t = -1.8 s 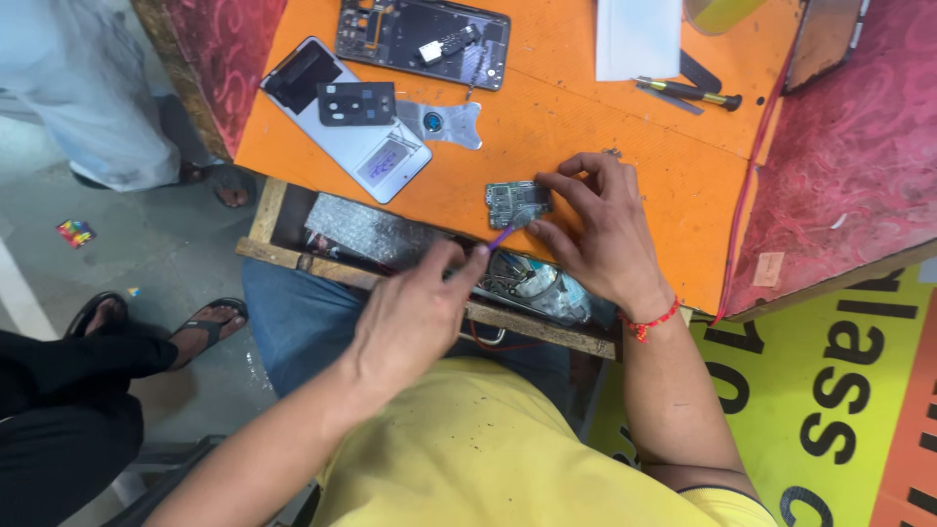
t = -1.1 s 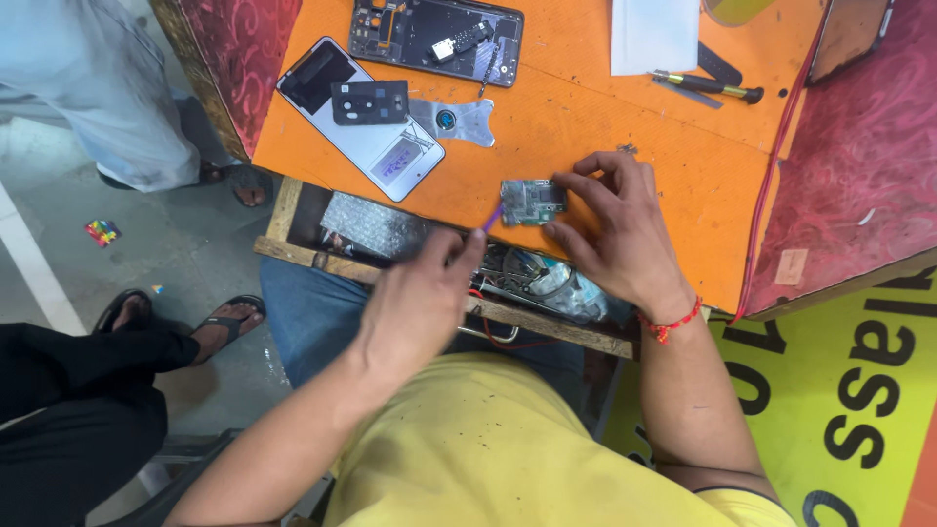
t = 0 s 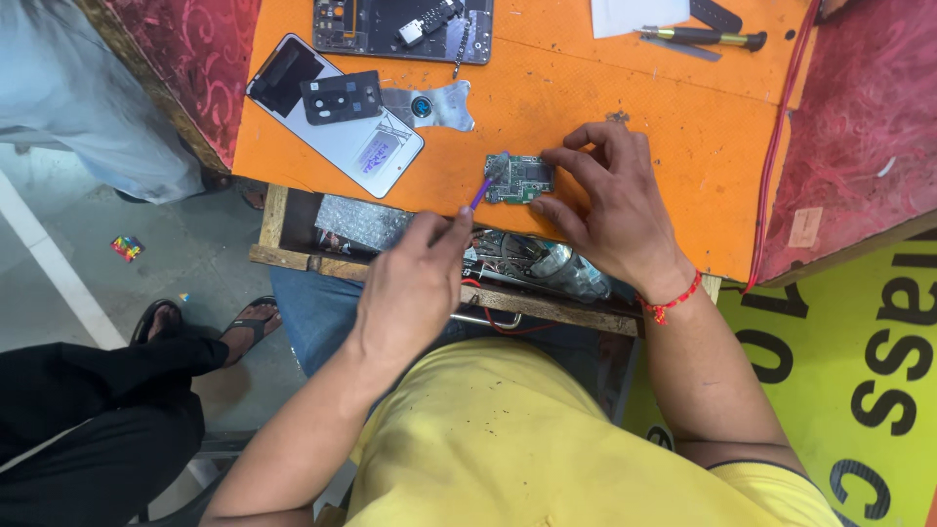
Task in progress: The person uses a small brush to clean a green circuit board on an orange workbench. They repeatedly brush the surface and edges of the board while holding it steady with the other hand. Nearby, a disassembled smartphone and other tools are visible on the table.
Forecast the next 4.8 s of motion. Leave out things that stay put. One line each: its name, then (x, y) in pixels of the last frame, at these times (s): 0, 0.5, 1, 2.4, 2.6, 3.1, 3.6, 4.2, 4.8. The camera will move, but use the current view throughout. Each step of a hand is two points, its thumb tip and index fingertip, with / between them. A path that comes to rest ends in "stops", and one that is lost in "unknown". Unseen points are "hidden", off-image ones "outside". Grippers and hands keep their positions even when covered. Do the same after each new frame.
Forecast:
purple and teal toothbrush: (474, 202) (473, 211) (495, 210) (484, 215) (474, 206) (474, 204) (476, 196) (479, 220) (453, 194)
left hand: (464, 250)/(476, 216) (454, 256)/(466, 219) (460, 253)/(482, 216) (449, 262)/(467, 222) (445, 253)/(461, 213) (456, 247)/(468, 213) (456, 248)/(469, 211) (444, 256)/(461, 217) (440, 244)/(451, 206)
right hand: (538, 206)/(551, 158) (537, 210)/(542, 162) (543, 194)/(537, 155) (542, 187)/(535, 151) (545, 186)/(537, 151) (548, 199)/(539, 153) (532, 202)/(539, 152) stops

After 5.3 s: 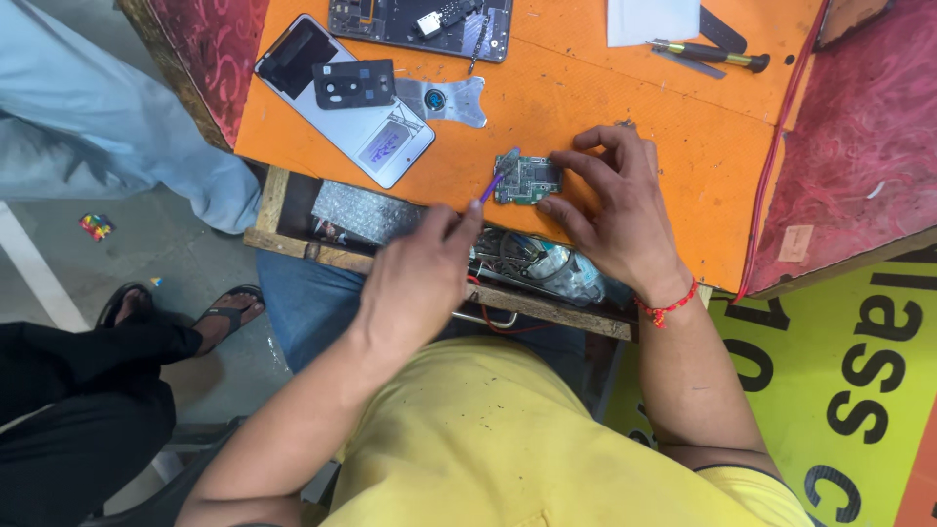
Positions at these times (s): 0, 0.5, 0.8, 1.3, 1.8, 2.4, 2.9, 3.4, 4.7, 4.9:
purple and teal toothbrush: (483, 198) (480, 207) (491, 230) (482, 208) (503, 220) (498, 217) (510, 223) (618, 179) (536, 213) (554, 204)
green circuit board: (527, 180) (524, 184) (522, 184) (523, 180) (528, 171) (535, 167) (535, 167) (541, 164) (538, 180) (538, 180)
left hand: (456, 252)/(476, 207) (453, 261)/(471, 218) (451, 274)/(477, 228) (458, 259)/(466, 223) (467, 279)/(486, 229) (486, 243)/(487, 216) (498, 205)/(509, 206) (511, 211)/(513, 144) (520, 216)/(500, 150) (522, 216)/(501, 150)
right hand: (547, 209)/(558, 160) (542, 212)/(555, 163) (542, 211)/(553, 164) (546, 206)/(556, 158) (550, 200)/(563, 157) (499, 275)/(512, 236) (536, 281)/(524, 243) (621, 231)/(617, 181) (578, 265)/(552, 205) (586, 255)/(569, 203)

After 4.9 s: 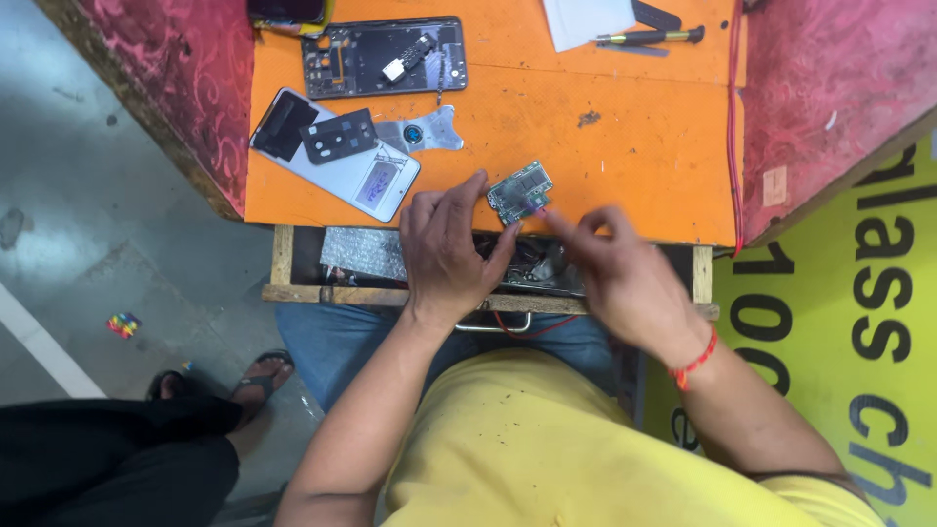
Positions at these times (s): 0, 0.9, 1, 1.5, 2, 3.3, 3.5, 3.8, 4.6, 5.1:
purple and teal toothbrush: (540, 212) (559, 225) (529, 199) (574, 194) (583, 199) (538, 224) (529, 235) (551, 195) (534, 227) (555, 218)
left hand: (513, 230)/(480, 173) (516, 227)/(483, 172) (518, 226)/(483, 170) (519, 229)/(489, 180) (510, 238)/(491, 180) (517, 241)/(492, 181) (515, 242)/(492, 185) stops
right hand: (581, 253)/(553, 208) (594, 267)/(557, 216) (577, 255)/(544, 209) (594, 244)/(571, 204) (604, 248)/(581, 210) (590, 263)/(550, 213) (584, 272)/(549, 220) (581, 267)/(543, 216) (590, 261)/(551, 211) (598, 268)/(560, 210)

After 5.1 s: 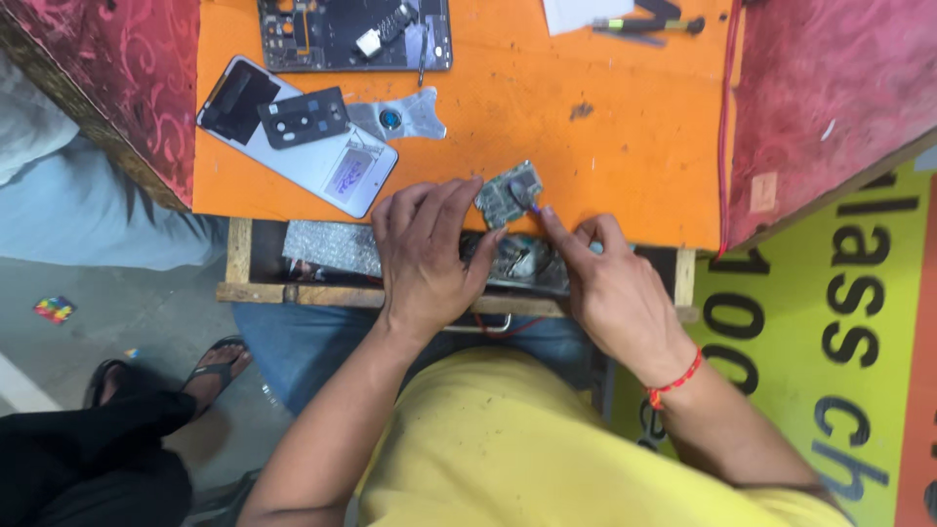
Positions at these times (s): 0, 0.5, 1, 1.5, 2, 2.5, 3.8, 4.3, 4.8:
purple and teal toothbrush: (537, 209) (536, 206) (548, 181) (532, 185) (510, 205) (503, 223) (527, 199) (503, 226) (499, 221)
right hand: (579, 262)/(542, 202) (569, 258)/(537, 207) (576, 253)/(536, 201) (567, 248)/(532, 196) (565, 246)/(528, 194) (564, 256)/(521, 209) (570, 242)/(534, 191) (568, 258)/(520, 210) (565, 258)/(515, 200)

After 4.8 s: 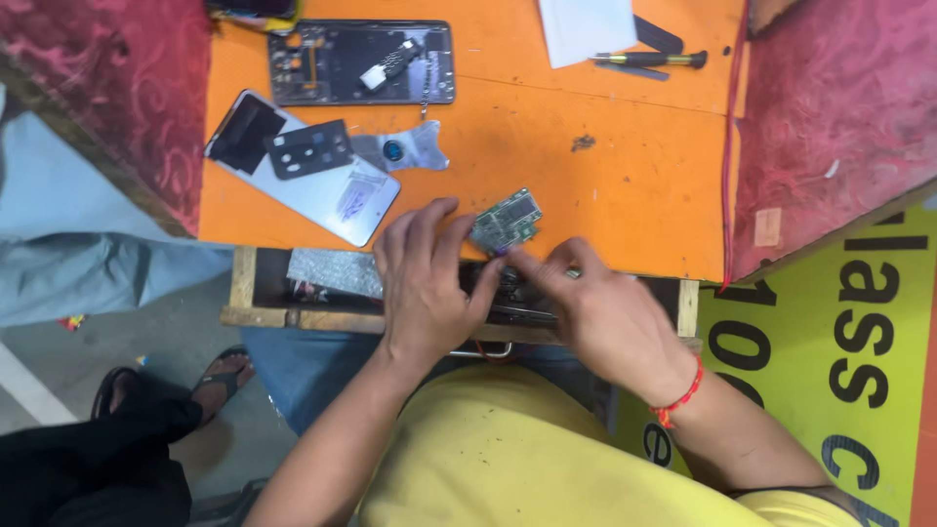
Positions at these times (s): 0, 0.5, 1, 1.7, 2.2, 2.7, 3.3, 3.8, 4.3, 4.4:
purple and teal toothbrush: (504, 250) (528, 225) (545, 209) (532, 227) (522, 241) (517, 234) (544, 209) (535, 227) (542, 261) (543, 229)
right hand: (569, 288)/(520, 230) (567, 285)/(527, 232) (577, 276)/(542, 227) (504, 488)/(461, 488) (572, 304)/(528, 243) (569, 281)/(527, 223) (578, 261)/(544, 211) (584, 285)/(535, 232) (576, 297)/(552, 261) (584, 285)/(554, 241)

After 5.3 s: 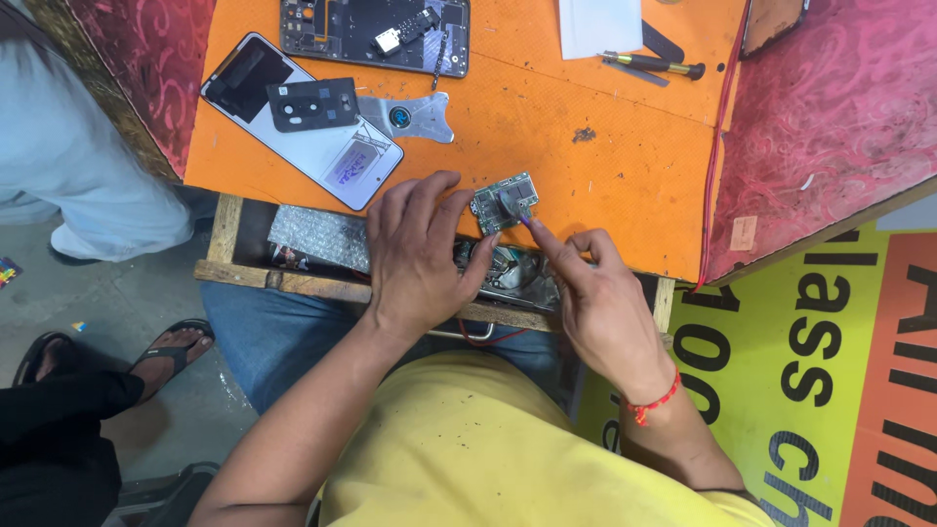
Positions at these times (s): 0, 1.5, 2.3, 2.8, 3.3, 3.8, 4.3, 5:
purple and teal toothbrush: (524, 220) (524, 211) (539, 191) (524, 219) (505, 220) (526, 215) (535, 204) (454, 346)
right hand: (557, 276)/(533, 226) (560, 260)/(532, 213) (564, 251)/(536, 194) (560, 276)/(529, 224) (554, 287)/(516, 226) (563, 271)/(532, 219) (557, 252)/(539, 208) (512, 366)/(460, 350)

